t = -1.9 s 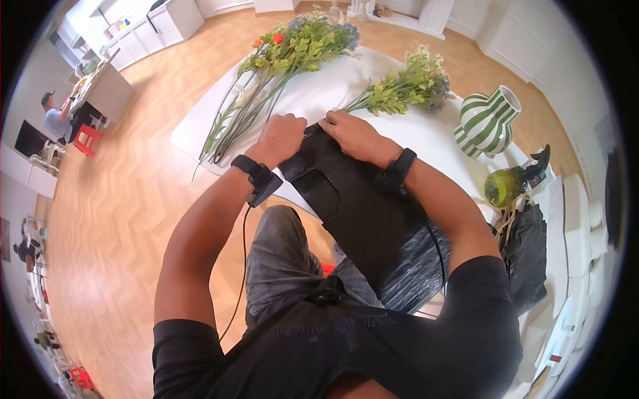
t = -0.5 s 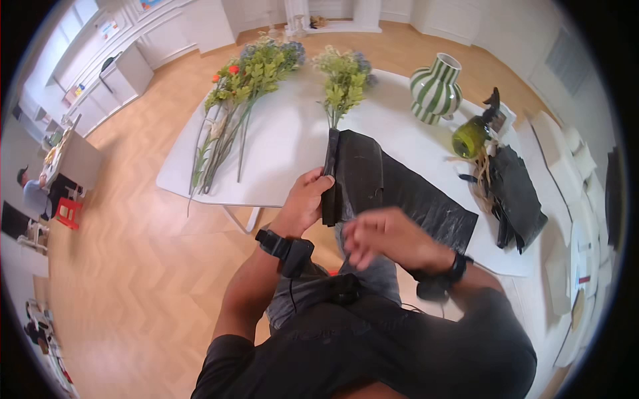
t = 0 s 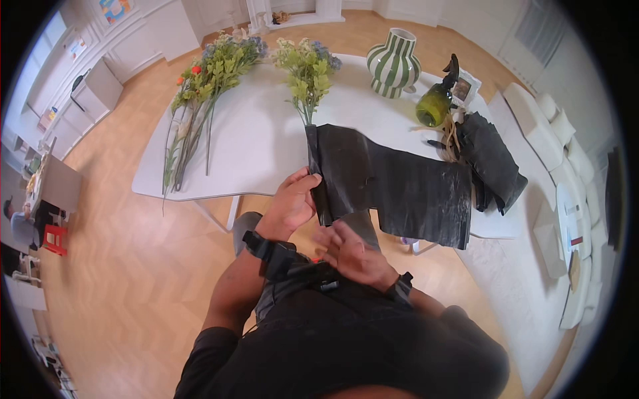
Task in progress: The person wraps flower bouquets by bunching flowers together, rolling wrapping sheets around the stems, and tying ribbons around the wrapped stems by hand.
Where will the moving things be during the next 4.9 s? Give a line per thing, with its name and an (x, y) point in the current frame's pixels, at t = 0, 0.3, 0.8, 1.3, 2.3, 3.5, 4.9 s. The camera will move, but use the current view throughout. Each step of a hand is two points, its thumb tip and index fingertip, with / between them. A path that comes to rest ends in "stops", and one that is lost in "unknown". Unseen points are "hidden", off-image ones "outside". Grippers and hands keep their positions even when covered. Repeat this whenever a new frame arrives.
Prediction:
small green bouquet with white and blue flowers: (308, 84) (311, 86) (323, 84) (322, 89) (327, 77) (331, 79) (328, 71)
black wrapping sheet: (387, 186) (391, 183) (368, 194) (220, 193) (260, 200) (266, 192) (267, 196)
left hand: (315, 176)/(323, 170) (317, 186)/(326, 176) (318, 194)/(325, 194) (313, 178)/(334, 188) unknown
right hand: (365, 238)/(331, 224) (419, 187)/(385, 178) (297, 219)/(294, 202) (247, 246)/(238, 223) (327, 137)/(328, 159) (333, 125)/(325, 146) (330, 129)/(317, 145)

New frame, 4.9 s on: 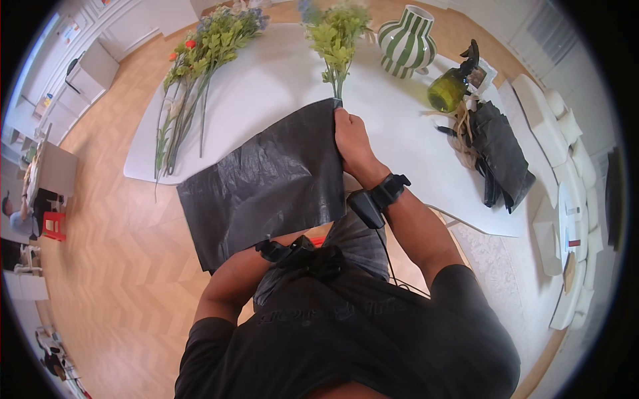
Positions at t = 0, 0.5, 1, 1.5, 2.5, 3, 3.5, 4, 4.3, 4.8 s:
small green bouquet with white and blue flowers: (336, 46) (333, 46) (327, 42) (295, 14) (242, 40) (223, 51) (205, 58) (191, 68) (194, 71) (200, 61)
black wrapping sheet: (265, 182) (267, 181) (281, 185) (322, 185) (357, 165) (367, 160) (367, 165) (369, 167) (381, 163) (375, 161)
right hand: (336, 110)/(321, 126) (339, 113)/(320, 123) (340, 112)/(335, 134) (369, 73)/(371, 95) (353, 71)/(360, 86) (353, 77)/(362, 88) (347, 100)/(359, 103) (351, 116)/(367, 106) (355, 111)/(369, 106) (353, 109)/(358, 98)

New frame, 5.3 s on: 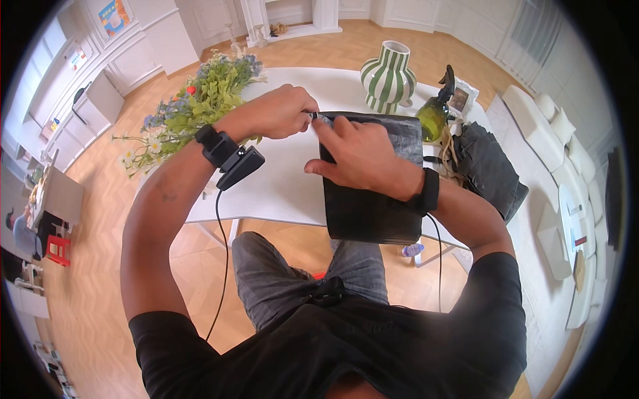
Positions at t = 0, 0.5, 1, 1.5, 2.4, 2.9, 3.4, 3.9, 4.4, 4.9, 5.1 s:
small green bouquet with white and blue flowers: (188, 122) (189, 125) (190, 126) (194, 127) (208, 174) (214, 190) (215, 194) (211, 188) (208, 170) (216, 178) (211, 163)
black wrapping sheet: (373, 188) (374, 181) (380, 166) (372, 179) (379, 191) (381, 194) (385, 195) (377, 197) (383, 191) (391, 196) (389, 196)
left hand: (302, 119)/(302, 126) (304, 115)/(306, 116) (305, 109)/(309, 111) (303, 118)/(307, 117) (308, 137)/(314, 144) (312, 146)/(315, 153) (311, 153)/(312, 162) (317, 159)/(312, 159) (314, 140)/(312, 140) (320, 147)/(320, 153) (314, 141)/(319, 143)
right hand: (310, 167)/(321, 129) (328, 152)/(325, 140) (317, 190)/(316, 178) (343, 118)/(355, 118) (343, 139)/(354, 131) (334, 149)/(349, 137) (329, 155)/(343, 142) (327, 156)/(342, 144) (330, 140)/(347, 130) (334, 148)/(349, 136) (333, 145)/(349, 135)

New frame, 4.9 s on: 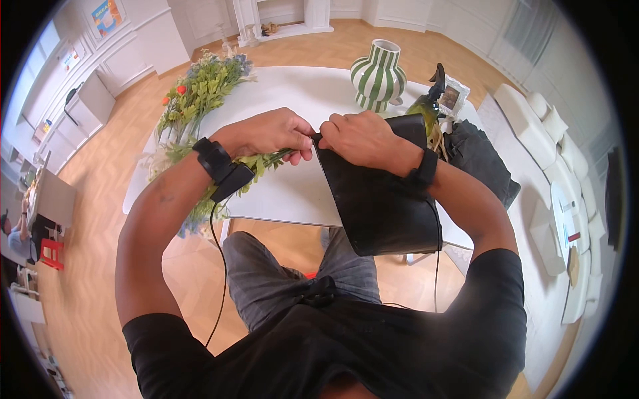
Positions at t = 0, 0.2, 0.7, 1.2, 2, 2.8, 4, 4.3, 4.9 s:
small green bouquet with white and blue flowers: (205, 177) (200, 161) (198, 151) (198, 168) (197, 160) (210, 183) (206, 126) (210, 130) (186, 120)
black wrapping sheet: (381, 194) (379, 193) (378, 193) (381, 173) (373, 193) (373, 183) (358, 146) (359, 145) (344, 169)
left hand: (310, 144)/(309, 151) (304, 138)/(308, 141) (300, 128)/(310, 132) (296, 121)/(309, 124) (296, 120)/(304, 122) (304, 133)/(309, 140) (285, 103)/(283, 111) (284, 103)/(286, 112) (284, 108)/(279, 117)
right hand: (323, 145)/(338, 133) (323, 143)/(338, 132) (322, 137)/(332, 125) (318, 155)/(343, 143) (326, 156)/(331, 151) (324, 158)/(327, 155) (397, 90)/(395, 79) (399, 88)/(402, 72) (353, 117)/(360, 106)

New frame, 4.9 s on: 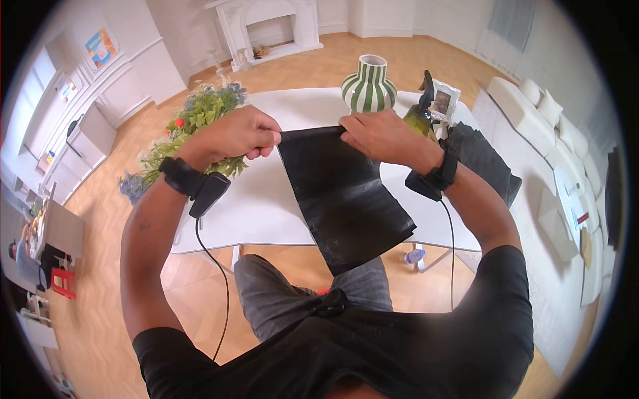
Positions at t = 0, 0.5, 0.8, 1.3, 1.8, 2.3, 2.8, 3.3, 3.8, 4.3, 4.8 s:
small green bouquet with white and blue flowers: (188, 158) (197, 173) (201, 174) (188, 148) (194, 169) (200, 185) (199, 175) (204, 163) stops
black wrapping sheet: (341, 192) (349, 199) (354, 200) (347, 206) (346, 207) (354, 206) (364, 209) (363, 209) (359, 195) (357, 203) (352, 205)
left hand: (279, 139)/(275, 148) (281, 149)/(278, 156) (282, 154)/(277, 160) (285, 150)/(283, 142) (285, 162)/(281, 169) (292, 158)/(288, 167) (306, 161)/(300, 169) (313, 157)/(297, 166) (301, 152)/(295, 143) (292, 144)/(297, 137) (289, 145)/(299, 138)
right hand: (346, 140)/(351, 128) (345, 149)/(357, 137) (344, 151)/(359, 141) (341, 148)/(358, 142) (342, 157)/(357, 146) (339, 151)/(351, 140) (321, 164)/(336, 151) (322, 165)/(340, 152) (341, 151)/(360, 141) (336, 149)/(354, 142) (331, 153)/(349, 145)

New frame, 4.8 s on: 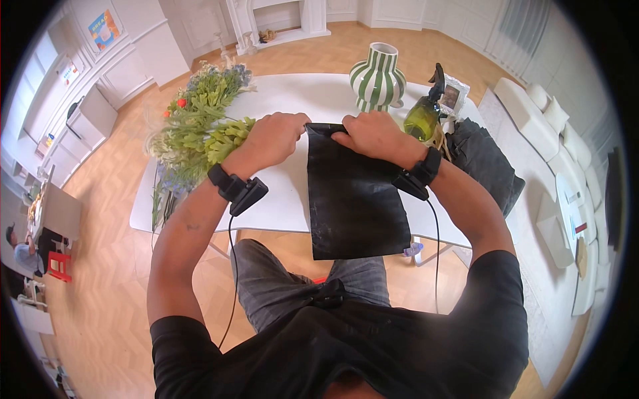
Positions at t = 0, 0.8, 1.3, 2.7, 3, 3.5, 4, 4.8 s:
small green bouquet with white and blue flowers: (204, 142) (204, 138) (205, 137) (198, 142) (190, 154) (203, 107) (195, 129) (202, 113)
black wrapping sheet: (356, 194) (358, 195) (358, 197) (359, 170) (363, 176) (349, 182) (358, 185) (355, 182)
left hand: (294, 128)/(304, 122) (308, 132)/(301, 134) (309, 140)/(311, 130) (310, 130)/(308, 130) (309, 127)/(294, 137) (299, 116)/(304, 110) (309, 127)/(308, 122) (309, 126)/(312, 120)
right hand: (337, 139)/(356, 132) (329, 141)/(351, 134) (331, 144)/(351, 138) (350, 133)/(368, 121) (345, 131)/(365, 121) (355, 130)/(375, 131) (353, 136)/(372, 133) (349, 137)/(365, 132)

